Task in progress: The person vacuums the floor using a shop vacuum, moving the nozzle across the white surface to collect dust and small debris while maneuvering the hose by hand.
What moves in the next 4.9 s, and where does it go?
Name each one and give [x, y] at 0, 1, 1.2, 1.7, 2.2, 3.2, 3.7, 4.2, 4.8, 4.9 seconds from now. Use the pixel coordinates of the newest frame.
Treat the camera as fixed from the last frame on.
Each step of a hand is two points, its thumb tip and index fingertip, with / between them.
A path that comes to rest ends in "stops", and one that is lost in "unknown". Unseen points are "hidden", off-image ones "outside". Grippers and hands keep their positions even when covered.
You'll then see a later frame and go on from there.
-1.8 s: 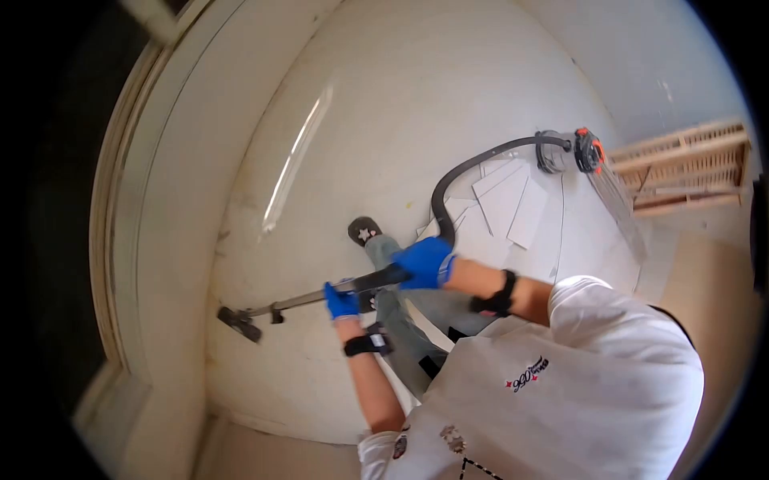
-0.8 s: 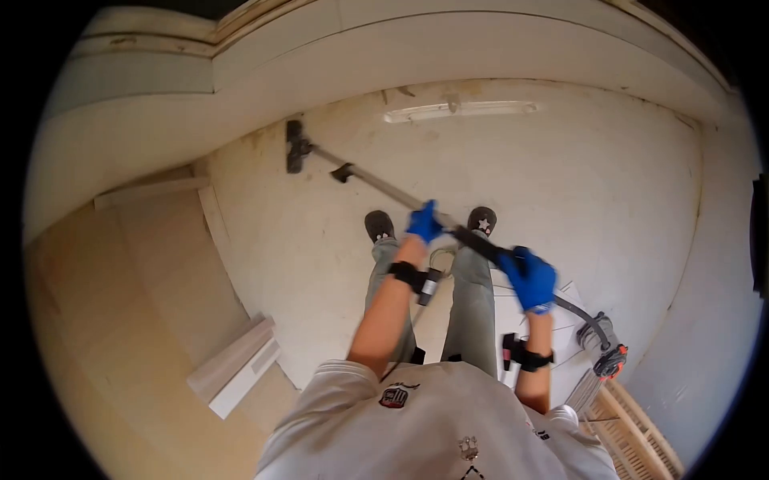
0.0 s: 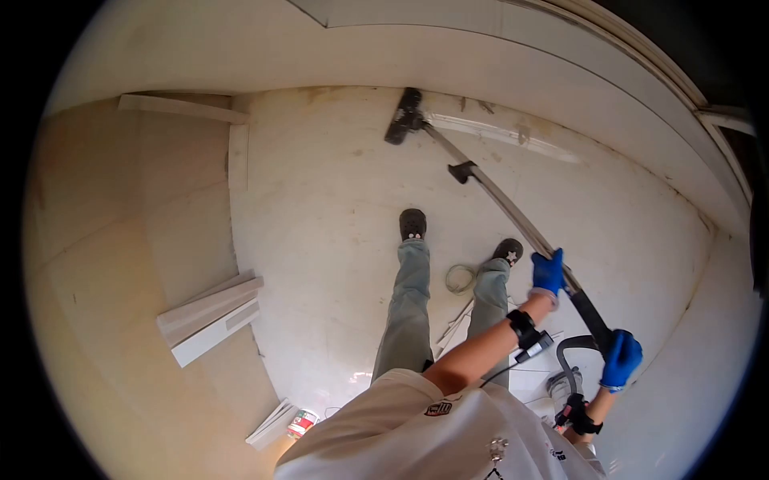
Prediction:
shop vacuum wand with floor nozzle and hose: [517, 217] [426, 199] [390, 183] [354, 202] [453, 242] [570, 316] [561, 306] [561, 397] [540, 385] [521, 365]
left hand: [557, 245]/[547, 251] [484, 225]/[474, 233] [438, 198]/[432, 206] [392, 210]/[396, 219] [509, 273]/[504, 280] [582, 352]/[569, 358] [545, 340]/[535, 339] [552, 429]/[541, 429] [538, 381]/[527, 385] [518, 365]/[508, 370]
right hand: [620, 331]/[617, 331] [527, 316]/[539, 289] [477, 285]/[486, 255] [437, 280]/[446, 255] [552, 373]/[573, 343] [564, 443]/[588, 433] [521, 428]/[543, 417] outside [522, 458]/[531, 458] [500, 443]/[509, 443]

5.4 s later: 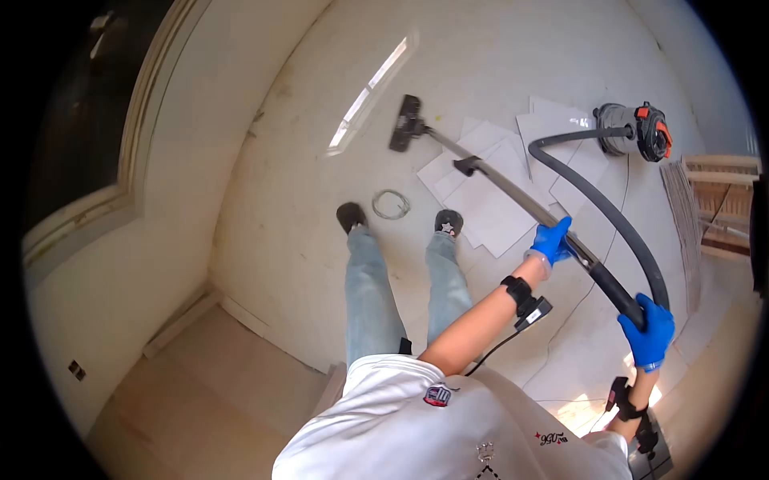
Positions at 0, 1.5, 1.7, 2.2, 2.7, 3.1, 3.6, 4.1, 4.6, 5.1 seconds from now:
shop vacuum wand with floor nozzle and hose: [526, 204] [449, 236] [399, 242] [294, 310] [304, 308] [264, 329] [310, 312] [261, 324] [285, 303] [263, 318]
left hand: [562, 209]/[563, 221] [488, 222]/[488, 229] [433, 218]/[435, 226] [296, 292]/[298, 297] [315, 293]/[318, 295] [273, 310]/[280, 310] [332, 305]/[334, 304] [271, 308]/[277, 308] [298, 294]/[304, 294] [277, 299]/[283, 298]
right hand: [623, 314]/[641, 293] [614, 308]/[607, 293] [553, 279]/[535, 262] [337, 328]/[330, 313] [362, 348]/[342, 327] [295, 344]/[279, 330] [360, 375]/[353, 351] [299, 347]/[299, 331] [329, 351]/[333, 334] [296, 351]/[291, 332]

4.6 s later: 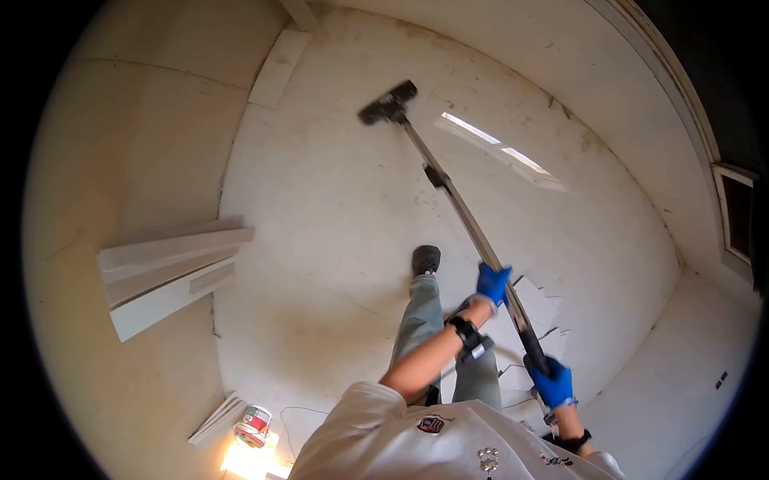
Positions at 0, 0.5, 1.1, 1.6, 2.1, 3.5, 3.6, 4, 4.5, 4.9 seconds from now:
shop vacuum wand with floor nozzle and hose: [473, 230] [432, 186] [391, 208] [416, 258] [325, 232] [364, 286] [363, 290] [328, 252] [345, 272] [303, 241]
left hand: [506, 260]/[494, 260] [462, 206]/[458, 210] [424, 213]/[422, 218] [457, 277]/[450, 278] [350, 227]/[350, 231] [372, 276]/[373, 284] [368, 272]/[369, 281] [333, 239]/[335, 248] [378, 285]/[378, 286] [335, 248]/[337, 254]
right hand: [529, 368]/[537, 356] [490, 318]/[500, 293] [481, 317]/[488, 284] [504, 385]/[511, 350] [397, 327]/[400, 291] [418, 381]/[435, 358] [417, 376]/[433, 356] [383, 330]/[396, 317] [419, 385]/[433, 361] [369, 335]/[378, 309]

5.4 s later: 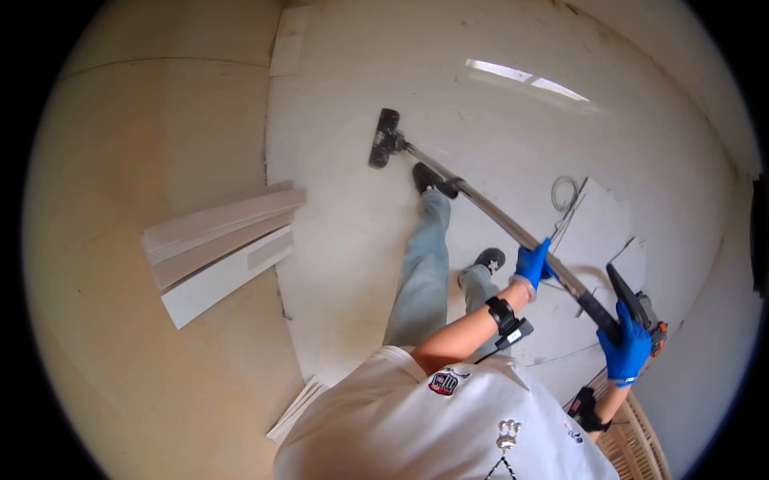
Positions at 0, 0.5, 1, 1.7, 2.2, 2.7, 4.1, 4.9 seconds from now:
shop vacuum wand with floor nozzle and hose: [507, 224] [469, 242] [560, 326] [548, 286] [561, 336] [563, 329] [576, 376] [459, 314]
left hand: [546, 235]/[543, 247] [481, 226]/[480, 232] [576, 356]/[565, 359] [556, 322]/[541, 327] [554, 343]/[548, 343] [550, 341]/[543, 343] [586, 387]/[580, 391] [478, 303]/[479, 306]
right hand: [603, 329]/[622, 298] [536, 324]/[548, 303] [571, 426]/[582, 419] [544, 400]/[555, 393] [548, 422]/[555, 421] [541, 419]/[545, 419] [585, 451]/[594, 450] [519, 376]/[525, 379]

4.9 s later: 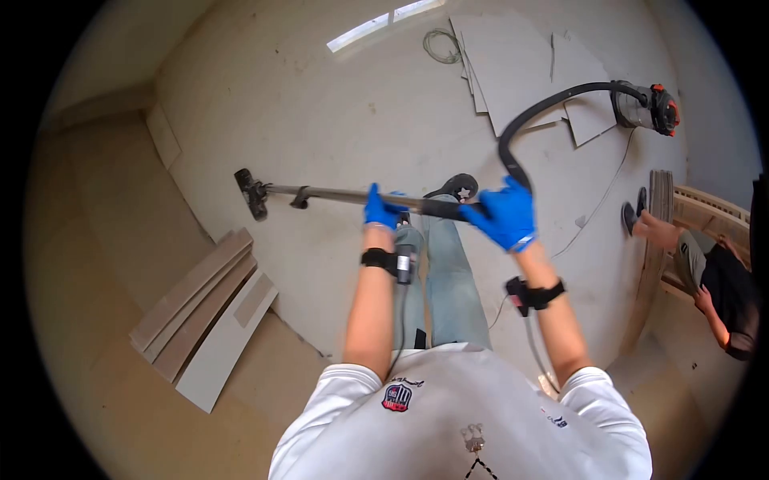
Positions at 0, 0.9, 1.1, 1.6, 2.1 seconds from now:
shop vacuum wand with floor nozzle and hose: [356, 197] [355, 234] [387, 227] [556, 196] [375, 278]
left hand: [390, 179]/[403, 185] [365, 214]/[382, 219] [417, 206]/[428, 211] [598, 184]/[599, 198] [389, 254]/[402, 256]
right hand: [490, 207]/[507, 206] [447, 254]/[465, 235] [516, 254]/[519, 230] [687, 246]/[694, 228] [476, 292]/[472, 267]

